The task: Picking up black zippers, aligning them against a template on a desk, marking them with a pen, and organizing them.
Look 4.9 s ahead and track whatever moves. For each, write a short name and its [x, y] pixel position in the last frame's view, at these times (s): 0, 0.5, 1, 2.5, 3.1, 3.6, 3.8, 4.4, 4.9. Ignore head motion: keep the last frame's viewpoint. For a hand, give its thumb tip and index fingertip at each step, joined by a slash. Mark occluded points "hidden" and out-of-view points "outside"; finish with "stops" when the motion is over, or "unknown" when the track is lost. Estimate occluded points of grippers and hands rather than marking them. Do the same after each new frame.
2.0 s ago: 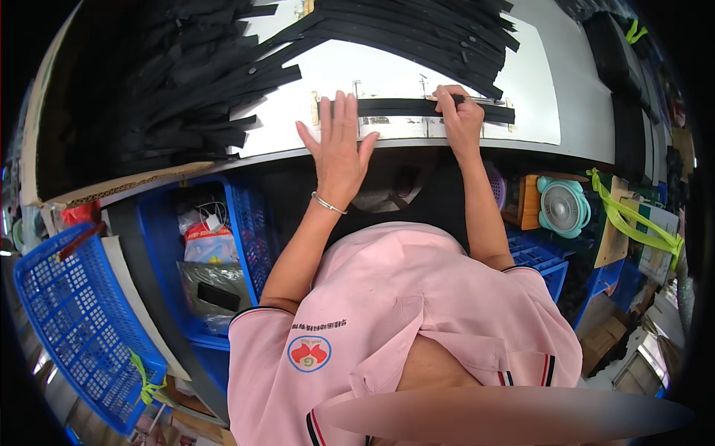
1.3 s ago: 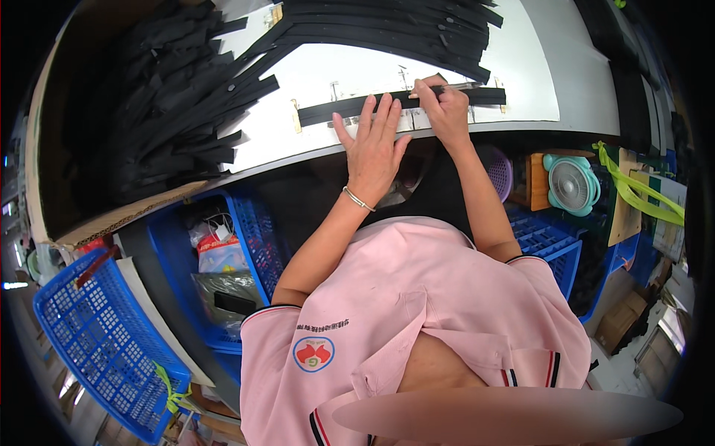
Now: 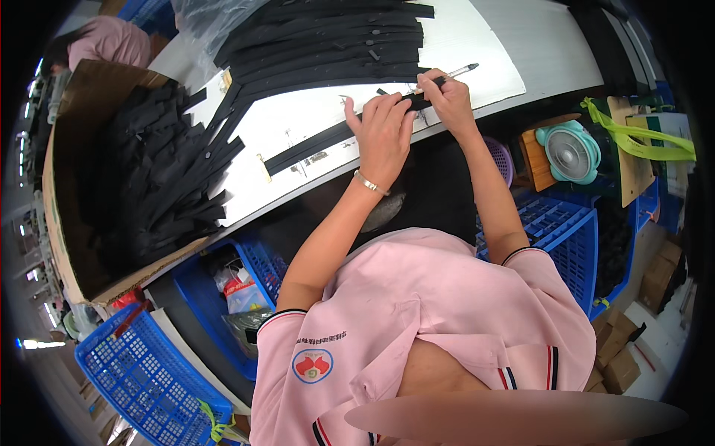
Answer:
pen with black grip: [445, 77] [436, 82] [435, 80] [423, 103] [424, 150] [459, 126] [455, 124] [444, 119] [337, 113]
black zipper: [350, 128] [350, 126] [343, 126] [331, 92] stops
black zipper: hidden hidden hidden [201, 146] [316, 139] [350, 117] [346, 118] [339, 125] [350, 123]
left hand: [411, 118]/[407, 105] [411, 109]/[409, 104] [409, 109]/[406, 104] [211, 133]/[208, 131] [373, 115]/[367, 111] [320, 142]/[313, 129] [315, 166]/[295, 148] [320, 172]/[288, 154] [323, 169]/[293, 150]
right hand: [420, 77]/[418, 85] [414, 82]/[417, 90] [412, 89]/[416, 95] [398, 87]/[395, 66] [404, 124]/[402, 109] [442, 104]/[443, 87] unknown

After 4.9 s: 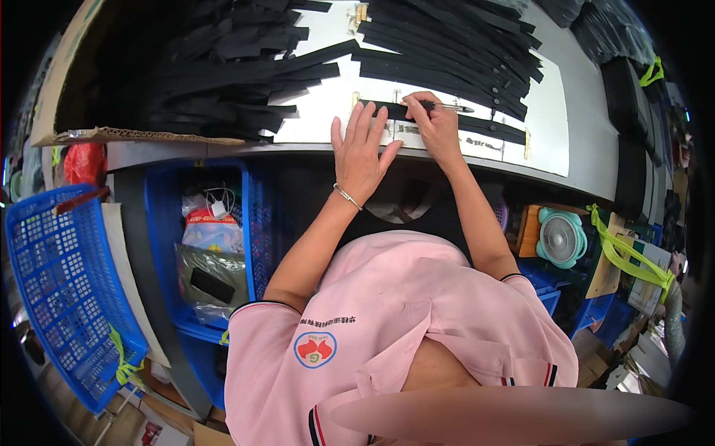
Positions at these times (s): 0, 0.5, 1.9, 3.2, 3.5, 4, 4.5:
pen with black grip: [440, 106] [429, 108] [483, 118] [475, 116] [518, 128] [527, 128] [517, 128]
right hand: [408, 101]/[405, 102] [404, 103]/[402, 106] [467, 109]/[461, 118] [456, 117]/[454, 122] [497, 121]/[487, 125] [510, 119]/[502, 123] [502, 120]/[499, 123]

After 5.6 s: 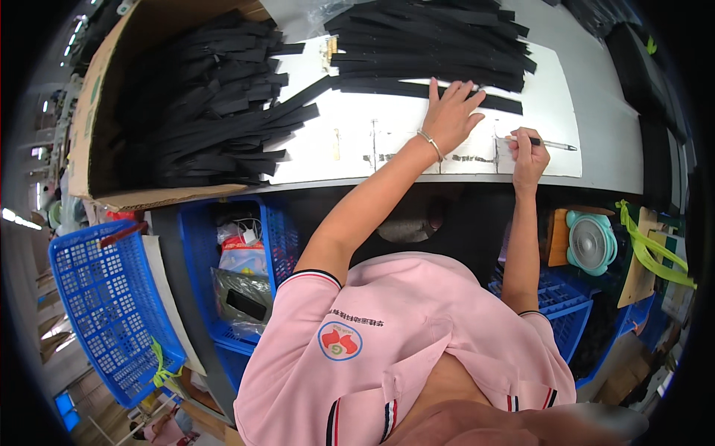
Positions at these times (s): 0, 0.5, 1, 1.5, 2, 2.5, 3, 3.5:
pen with black grip: [541, 142] [537, 138] [522, 139] [495, 180] [518, 182] [435, 131] [415, 127] [414, 129]
black zipper: hidden [261, 116] [360, 140] [415, 142] [431, 139] stops
left hand: [479, 117]/[480, 93] [311, 99]/[308, 86] [428, 145]/[430, 133] [438, 174]/[439, 142] [384, 168]/[366, 137] [390, 167]/[370, 136] stops
right hand: [520, 131]/[513, 132] [519, 128]/[512, 130] [512, 127]/[511, 114] [489, 165]/[498, 145] [514, 162]/[520, 145] [408, 126]/[404, 127] [389, 128]/[391, 129] [388, 135]/[391, 140]

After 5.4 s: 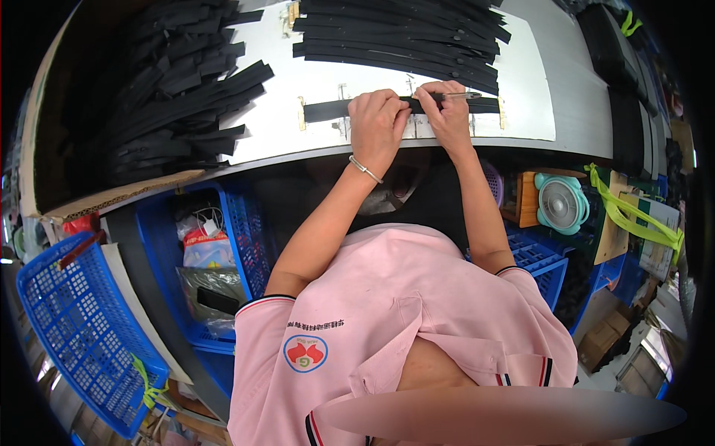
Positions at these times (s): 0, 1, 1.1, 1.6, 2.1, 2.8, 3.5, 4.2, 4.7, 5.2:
pen with black grip: [445, 96] [442, 100] [462, 101] [505, 101] [494, 100] [491, 104] [515, 110] [507, 104] [504, 109] [470, 151]
black zipper: hidden [407, 105] [406, 104] [407, 104] [399, 104] [399, 105] [404, 56] stops
black zipper: hidden hidden hidden hidden hidden hidden hidden [191, 104] [295, 87] [379, 103]
right hand: [419, 93]/[422, 95] [419, 101]/[421, 107] [431, 100]/[430, 105] [482, 91]/[475, 96] [475, 92]/[471, 97] [473, 99]/[470, 106] [492, 99]/[484, 106] [486, 93]/[478, 98] [483, 92]/[478, 86] [462, 127]/[472, 110]

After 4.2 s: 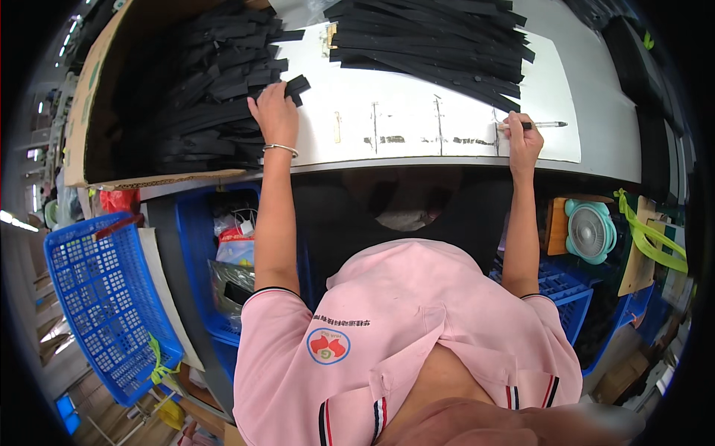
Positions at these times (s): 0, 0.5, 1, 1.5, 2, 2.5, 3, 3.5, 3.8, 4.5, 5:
pen with black grip: [532, 125] [528, 131] [495, 171] [520, 171] [474, 143] [414, 112] [412, 113] [432, 116] [479, 113] [471, 116] [465, 117]
black zipper: [238, 110] [333, 103] [409, 122] [429, 123] stops
left hand: [288, 97]/[285, 84] [406, 113]/[406, 106] [452, 152]/[449, 118] [389, 154]/[365, 123] [392, 156]/[365, 124] [396, 157]/[368, 125] [397, 156]/[369, 124] [395, 157]/[368, 125] [394, 157]/[366, 125] [437, 161]/[427, 129] [434, 159]/[427, 128]
right hand: [511, 115]/[504, 120] [507, 113]/[504, 107] [489, 148]/[497, 131] [516, 147]/[521, 135] [445, 125]/[442, 115] [388, 112]/[390, 116] [386, 120]/[387, 123] [403, 119]/[401, 125] [456, 107]/[454, 112] [448, 111]/[447, 117] [447, 119]/[445, 125]

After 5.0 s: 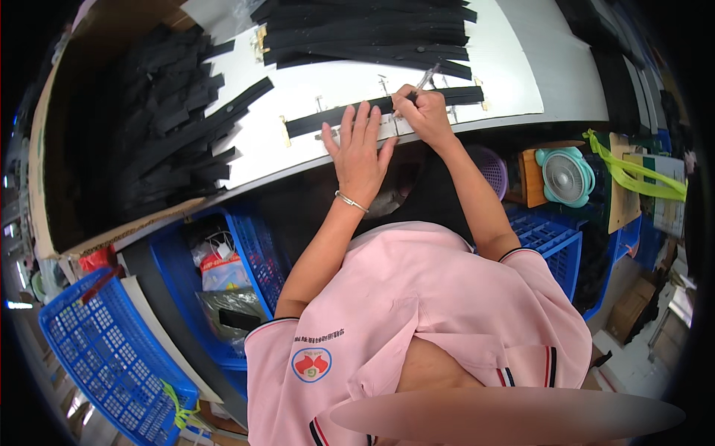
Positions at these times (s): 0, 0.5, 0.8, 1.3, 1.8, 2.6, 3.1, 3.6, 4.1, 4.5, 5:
pen with black grip: [416, 90] [482, 79] [475, 80] [475, 84] [483, 88] [491, 91] [467, 94] [432, 138] [467, 130] [477, 126] [366, 92]
black zipper: [384, 106] [386, 104] [378, 108] [376, 107] [376, 102] [372, 61] stops
black zipper: [206, 130] [206, 130] [206, 130] [206, 130] [206, 130] [197, 130] [233, 129] [350, 122] [383, 107] [368, 109] [370, 111]
left hand: [392, 141]/[378, 111] [395, 137]/[381, 108] [438, 106]/[436, 95] [438, 103]/[437, 95] [437, 99]/[439, 69] [265, 102]/[239, 88] [297, 112]/[292, 101] [411, 128]/[396, 90] [361, 148]/[334, 116] [351, 149]/[317, 120] [357, 149]/[321, 117]
right hand: [397, 96]/[396, 103] [459, 75]/[454, 85] [452, 77]/[448, 84] [453, 81]/[450, 88] [462, 86]/[457, 95] [462, 75]/[453, 72] [447, 75]/[442, 65] [418, 120]/[423, 101] [459, 109]/[466, 94] [461, 105]/[465, 89] [337, 100]/[337, 101]

